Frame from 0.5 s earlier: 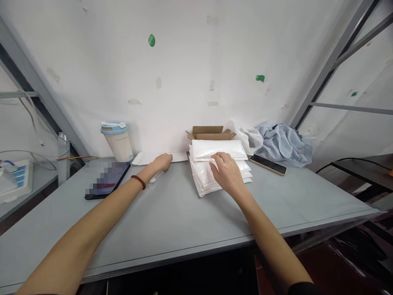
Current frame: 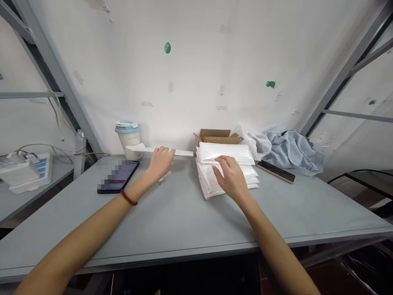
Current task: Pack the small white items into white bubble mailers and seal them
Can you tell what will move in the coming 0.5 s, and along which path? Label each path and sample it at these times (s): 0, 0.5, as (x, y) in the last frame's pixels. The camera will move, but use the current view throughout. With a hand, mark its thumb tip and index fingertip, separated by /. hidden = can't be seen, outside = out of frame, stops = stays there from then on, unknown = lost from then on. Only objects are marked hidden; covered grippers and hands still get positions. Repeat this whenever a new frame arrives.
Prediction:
empty white bubble mailer: (161, 151) (169, 158)
left hand: (168, 158)/(172, 156) (189, 177)/(200, 173)
right hand: (215, 166)/(213, 161) (205, 178)/(199, 172)

